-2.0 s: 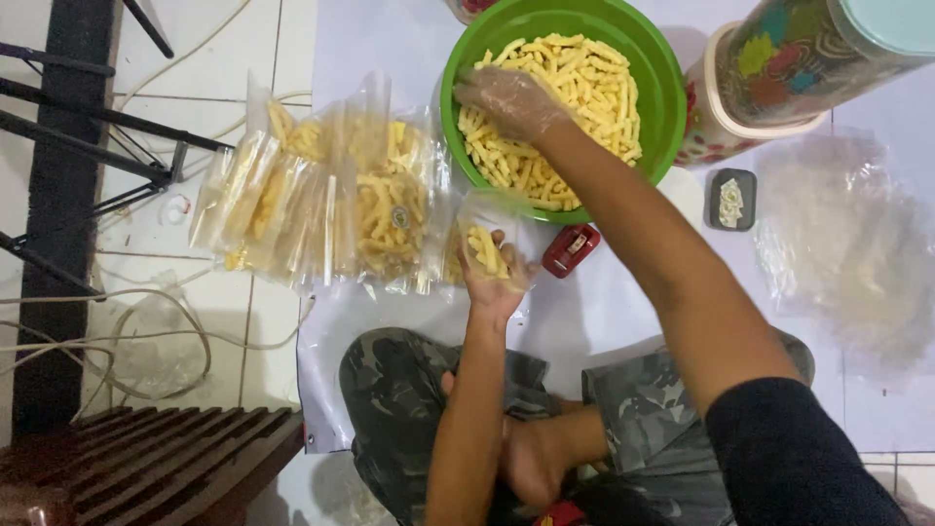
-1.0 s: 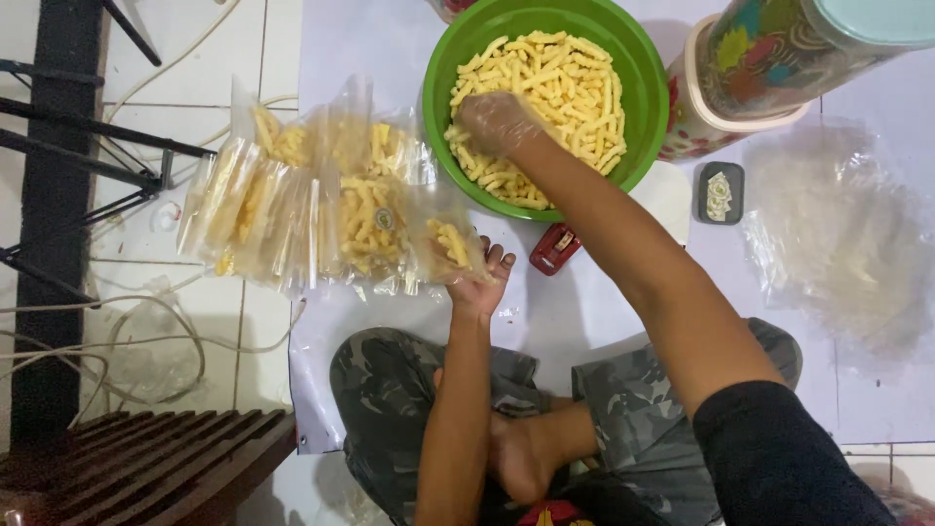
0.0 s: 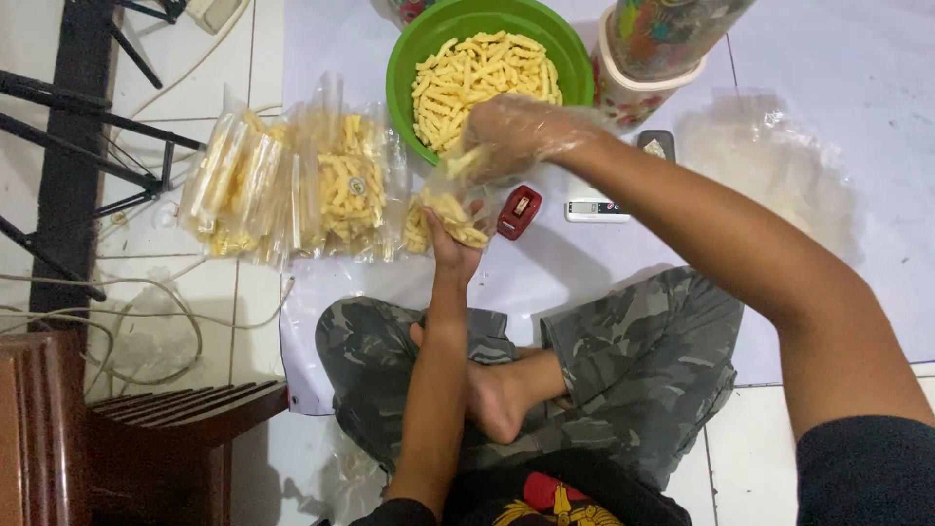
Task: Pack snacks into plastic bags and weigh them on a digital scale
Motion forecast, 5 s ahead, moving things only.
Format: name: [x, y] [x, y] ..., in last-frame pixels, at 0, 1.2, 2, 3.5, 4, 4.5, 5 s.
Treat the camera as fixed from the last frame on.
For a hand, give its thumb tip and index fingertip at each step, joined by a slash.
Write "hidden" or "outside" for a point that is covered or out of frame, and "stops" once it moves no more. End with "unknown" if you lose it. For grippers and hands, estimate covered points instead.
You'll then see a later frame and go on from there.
clear plastic bag of yellow snack sticks: [454, 213] [515, 247] [522, 247] [601, 166] [599, 163] [599, 163] [603, 172]
handful of yellow snack sticks: [463, 161] [535, 197] hidden hidden hidden hidden hidden
left hand: [424, 211]/[459, 190] [467, 240]/[505, 224] [490, 253]/[520, 212] [479, 232]/[498, 227] [482, 235]/[501, 227] [477, 239]/[500, 231] [494, 238]/[516, 233]
right hand: [477, 179]/[477, 163] [583, 191]/[613, 244] [582, 296]/[581, 239] [631, 187]/[634, 193] [643, 205]/[642, 224] [642, 202]/[633, 216] [636, 183]/[634, 185]

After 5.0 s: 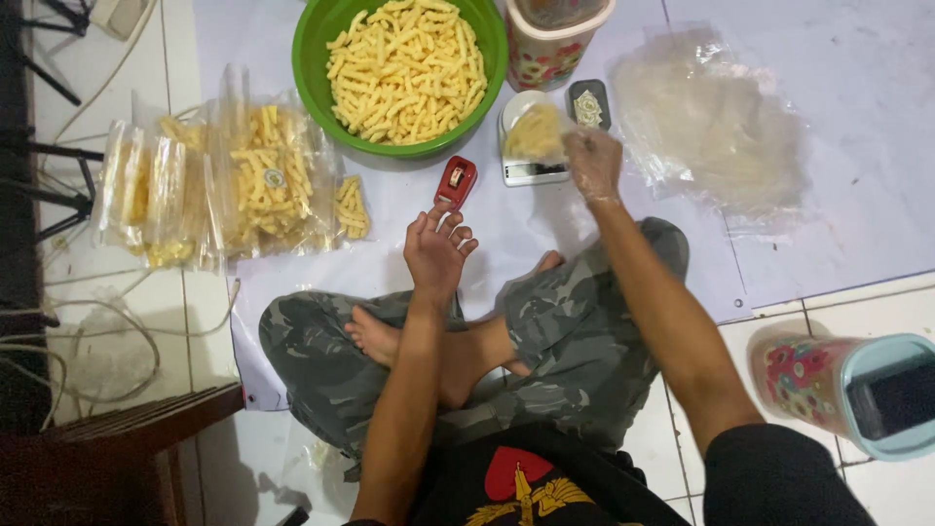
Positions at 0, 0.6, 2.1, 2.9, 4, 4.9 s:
clear plastic bag of yellow snack sticks: [535, 131] [488, 229] [493, 242] [534, 127] [534, 126] [524, 123]
left hand: [423, 214]/[448, 206] [447, 207]/[486, 191] [480, 236]/[492, 227] [460, 222]/[478, 213] stops
right hand: [566, 138]/[566, 141] [526, 179]/[522, 179] [515, 202]/[547, 227] [557, 150]/[558, 154] [563, 166]/[574, 177] [567, 88]/[558, 94]

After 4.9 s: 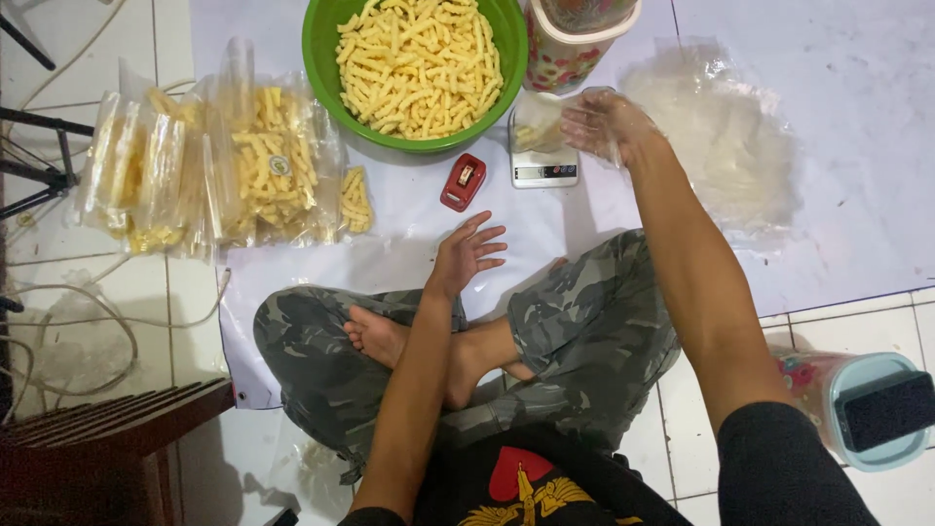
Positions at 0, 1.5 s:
right hand: [588, 94]/[577, 100] [569, 177]/[568, 162]

